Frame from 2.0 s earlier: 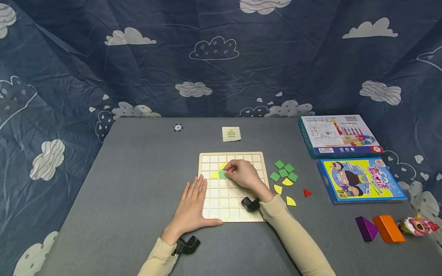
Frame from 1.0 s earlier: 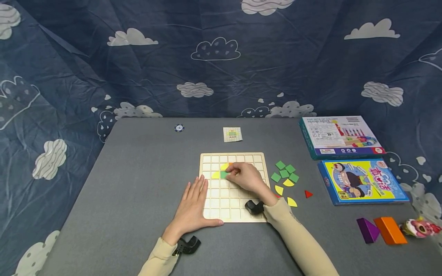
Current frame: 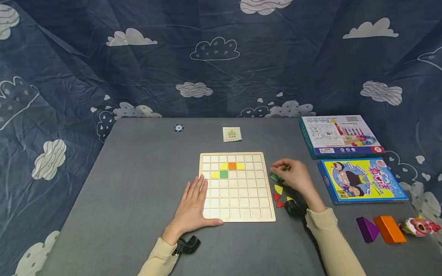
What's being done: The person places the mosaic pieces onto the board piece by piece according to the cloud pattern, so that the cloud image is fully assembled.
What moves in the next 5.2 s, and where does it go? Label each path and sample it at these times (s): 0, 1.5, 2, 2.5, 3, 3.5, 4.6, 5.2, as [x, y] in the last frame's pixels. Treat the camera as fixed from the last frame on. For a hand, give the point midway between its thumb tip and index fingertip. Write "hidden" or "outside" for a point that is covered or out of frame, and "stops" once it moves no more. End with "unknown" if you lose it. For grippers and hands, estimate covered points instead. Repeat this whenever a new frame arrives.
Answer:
green square tile: [275, 177] [274, 176] [267, 171] [247, 174] [237, 174] [233, 174] stops
right hand: [278, 168] [280, 175] [273, 171] [255, 173] [244, 171] stops

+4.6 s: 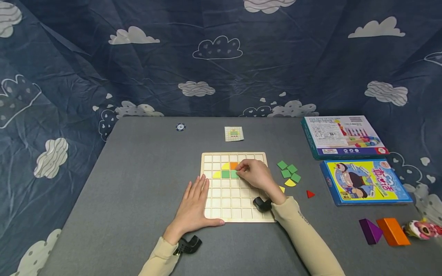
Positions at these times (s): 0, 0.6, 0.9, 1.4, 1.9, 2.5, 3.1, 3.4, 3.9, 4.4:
green square tile: [282, 165] [282, 165] [282, 165] hidden hidden [281, 165] [281, 164] [280, 164] [277, 166] [259, 169]
right hand: [243, 171] [243, 172] [244, 172] [263, 163] [281, 160] [288, 163] [287, 164] [286, 164] [283, 166] [268, 168]

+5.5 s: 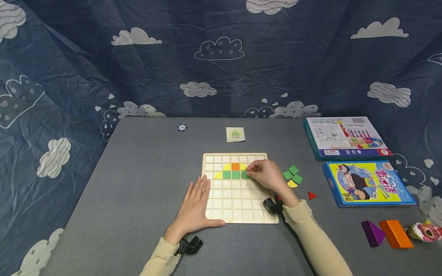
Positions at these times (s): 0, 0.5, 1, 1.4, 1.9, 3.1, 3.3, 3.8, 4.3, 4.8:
right hand: [253, 172] [252, 172] [252, 172] [252, 173] [258, 172] [297, 193] [297, 199] stops

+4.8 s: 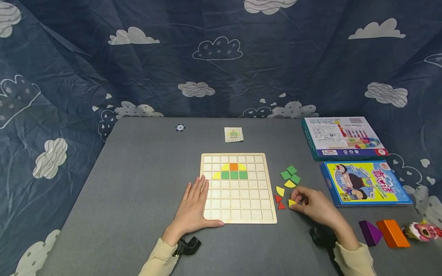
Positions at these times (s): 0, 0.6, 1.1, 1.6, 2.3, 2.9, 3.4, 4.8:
yellow quarter-circle tile: [292, 202] [276, 183] [257, 175] [252, 175] stops
right hand: [295, 202] [281, 183] [261, 175] [258, 173] [259, 174] [260, 176] [270, 175] [294, 183]

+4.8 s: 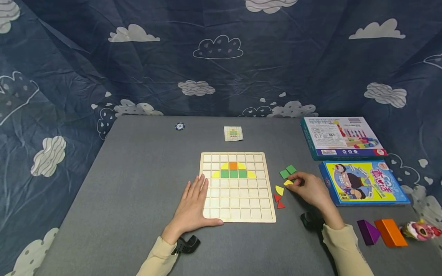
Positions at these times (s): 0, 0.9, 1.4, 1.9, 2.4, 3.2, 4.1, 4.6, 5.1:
yellow quarter-circle tile: [288, 182] [288, 186] [286, 183] [264, 180] [241, 174] [219, 177] [216, 181] stops
right hand: [293, 182] [295, 185] [292, 183] [270, 179] [248, 176] [228, 177] [224, 180] stops

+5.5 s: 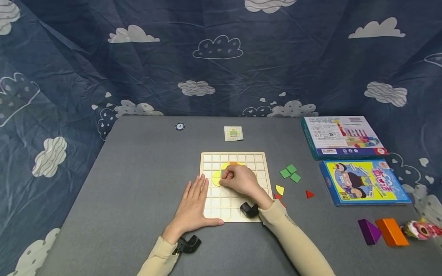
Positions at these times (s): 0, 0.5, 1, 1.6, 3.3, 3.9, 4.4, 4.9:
green square tile: [285, 173] [285, 173] [285, 172] [285, 171] [279, 174] [253, 174] [232, 179] [227, 181]
right hand: [228, 180] [248, 172] [282, 168] [292, 173] [285, 175] [262, 173] [241, 177] [235, 178]

